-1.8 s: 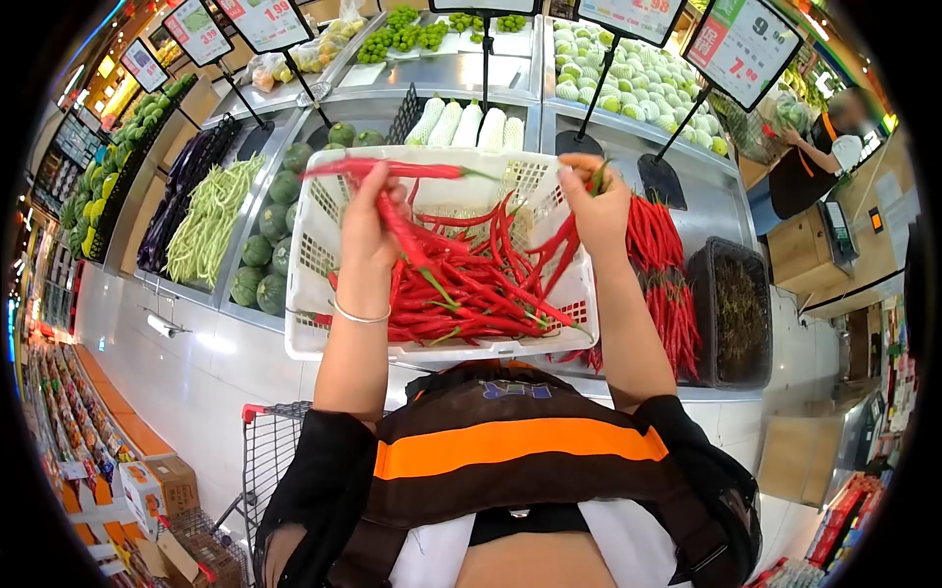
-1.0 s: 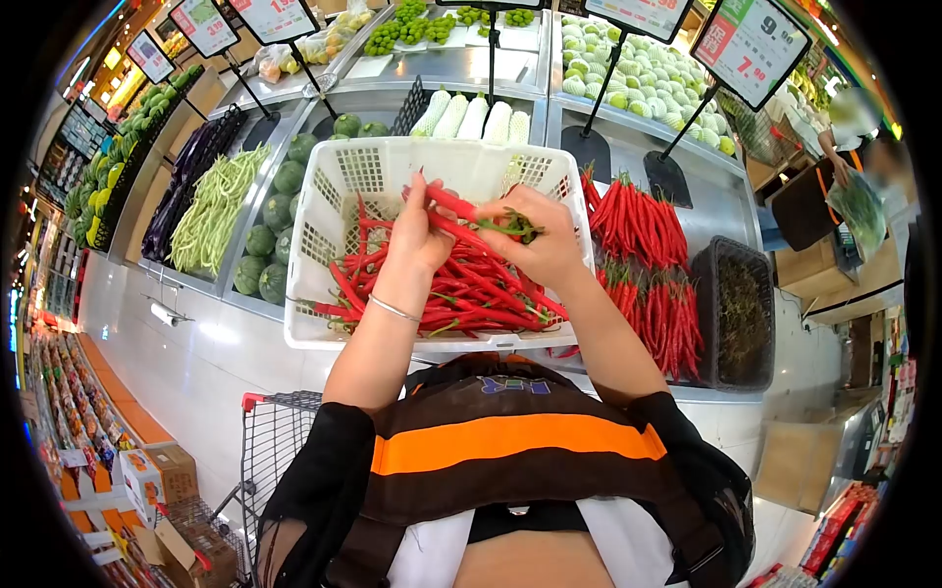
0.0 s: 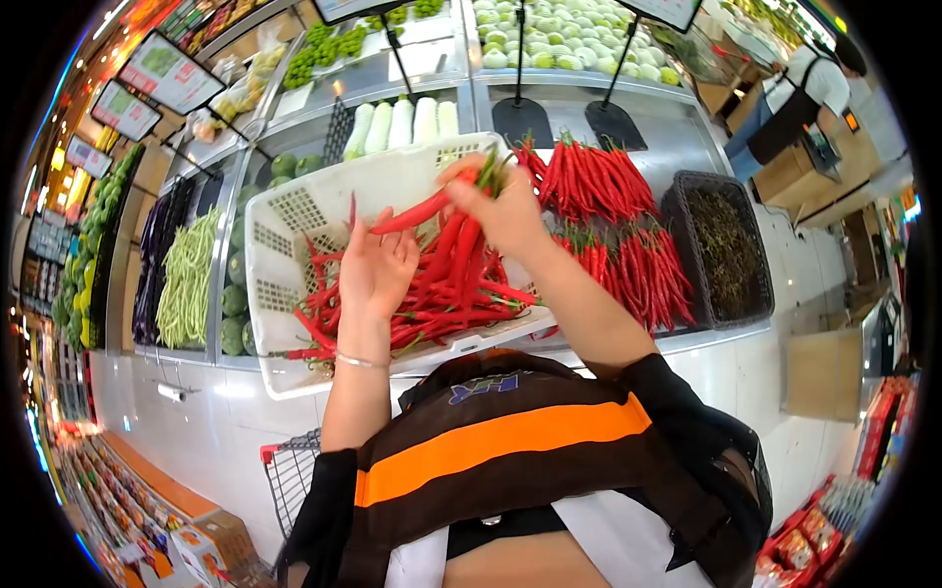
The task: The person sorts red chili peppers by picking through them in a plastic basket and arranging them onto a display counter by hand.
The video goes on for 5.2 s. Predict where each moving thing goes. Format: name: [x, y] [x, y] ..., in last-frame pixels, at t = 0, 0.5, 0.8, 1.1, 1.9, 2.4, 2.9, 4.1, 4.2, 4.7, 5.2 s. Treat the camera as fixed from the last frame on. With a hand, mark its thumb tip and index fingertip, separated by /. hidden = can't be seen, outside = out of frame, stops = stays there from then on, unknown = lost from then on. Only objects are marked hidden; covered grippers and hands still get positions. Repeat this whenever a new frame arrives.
bunch of red chili peppers: [459, 235] [594, 146] [536, 171] stops
bunch of red chili peppers: hidden hidden hidden hidden [422, 252] [310, 227] [311, 230] [369, 276] [376, 273] [448, 206] [427, 226]
left hand: [361, 217]/[391, 214] [366, 301]/[378, 294] [430, 305]/[421, 290] [400, 265]/[400, 250] [403, 268]/[403, 247] [325, 226]/[320, 214] [319, 197]/[318, 175] [312, 211]/[320, 212] [308, 215]/[316, 214] [317, 224]/[333, 217] [347, 209]/[384, 212]
right hand: [449, 187]/[445, 187] [581, 108]/[583, 115] [519, 139]/[528, 145] [526, 128]/[539, 127] [577, 311]/[595, 285] [530, 259]/[529, 241] [429, 216]/[421, 213] [463, 163]/[458, 169] [412, 234]/[410, 225] [505, 122]/[487, 130] [433, 165]/[429, 163]

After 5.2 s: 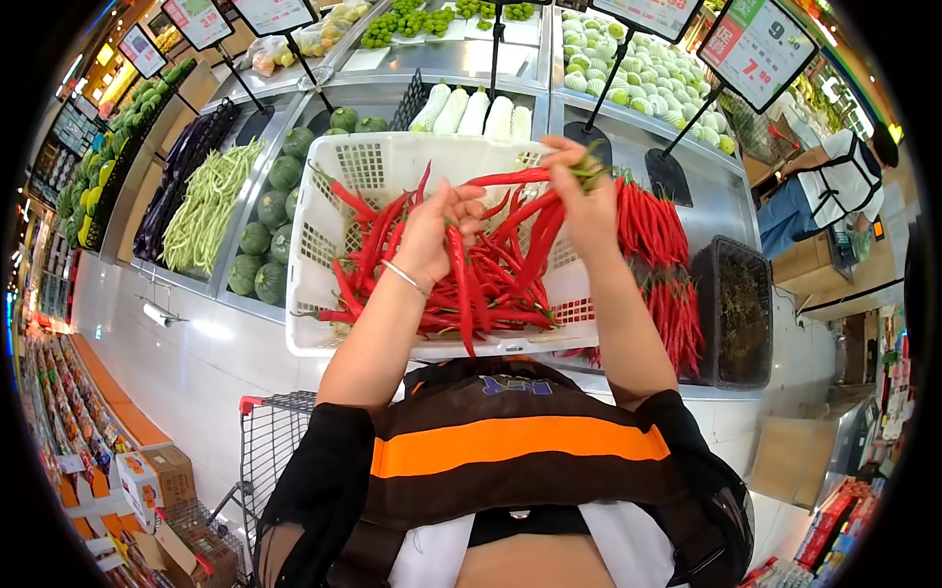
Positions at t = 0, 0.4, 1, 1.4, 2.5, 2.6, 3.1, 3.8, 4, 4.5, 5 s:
bunch of red chili peppers: [537, 220] [501, 271] [531, 285] [565, 256] [574, 266] [575, 264] [662, 207] [638, 218] stops
single red chili pepper: hidden hidden hidden [533, 259] [545, 266] [543, 268] [503, 249] [592, 239] [621, 266] [685, 233] [686, 223]
left hand: [443, 179]/[479, 193] [437, 156]/[486, 159] [532, 207]/[524, 174] [551, 271]/[543, 261] [558, 269]/[550, 276] [554, 267]/[548, 268] [485, 216]/[491, 223] [562, 197]/[581, 207] [594, 228]/[584, 213] [517, 323]/[543, 278] [525, 301]/[542, 255]
right hand: [555, 166]/[551, 162] [481, 250]/[482, 237] [510, 243]/[517, 219] [567, 196]/[561, 187] [588, 215]/[579, 202] [590, 214]/[582, 202] [667, 161]/[662, 163] [594, 259]/[589, 233] [622, 248]/[612, 255] [671, 226]/[670, 221] [676, 228]/[677, 223]

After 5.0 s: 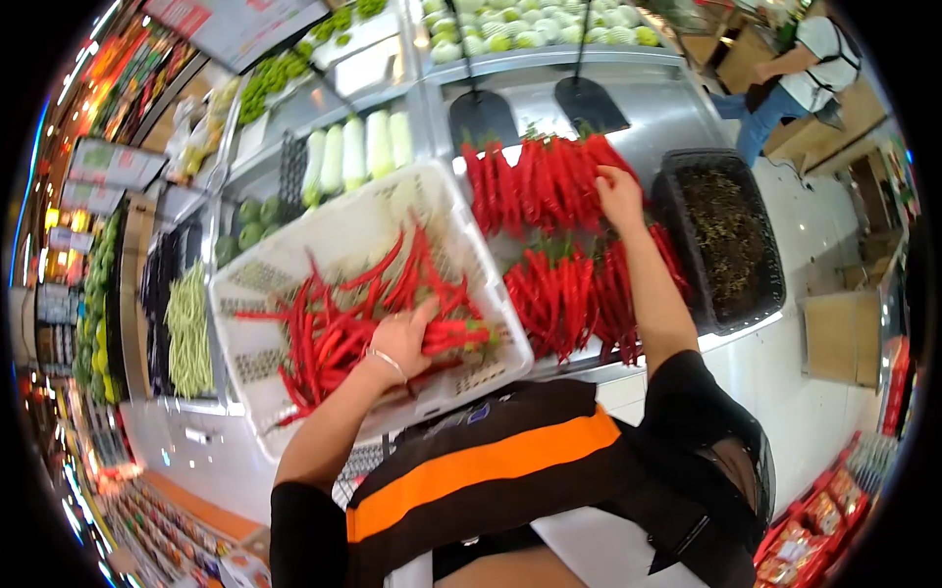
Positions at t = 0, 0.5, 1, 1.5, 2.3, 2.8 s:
bunch of red chili peppers: [434, 335] [263, 337] [291, 344] [254, 361] [303, 359] [311, 365]
left hand: [434, 352]/[432, 299] [270, 337]/[252, 304] [293, 346]/[286, 311] [230, 358]/[232, 326] [281, 334]/[292, 316] [287, 324]/[314, 321]
right hand: [601, 177]/[602, 168] [450, 273]/[440, 260] [326, 345]/[312, 314] [349, 321]/[345, 316] [343, 351]/[307, 345] [350, 385]/[324, 378]

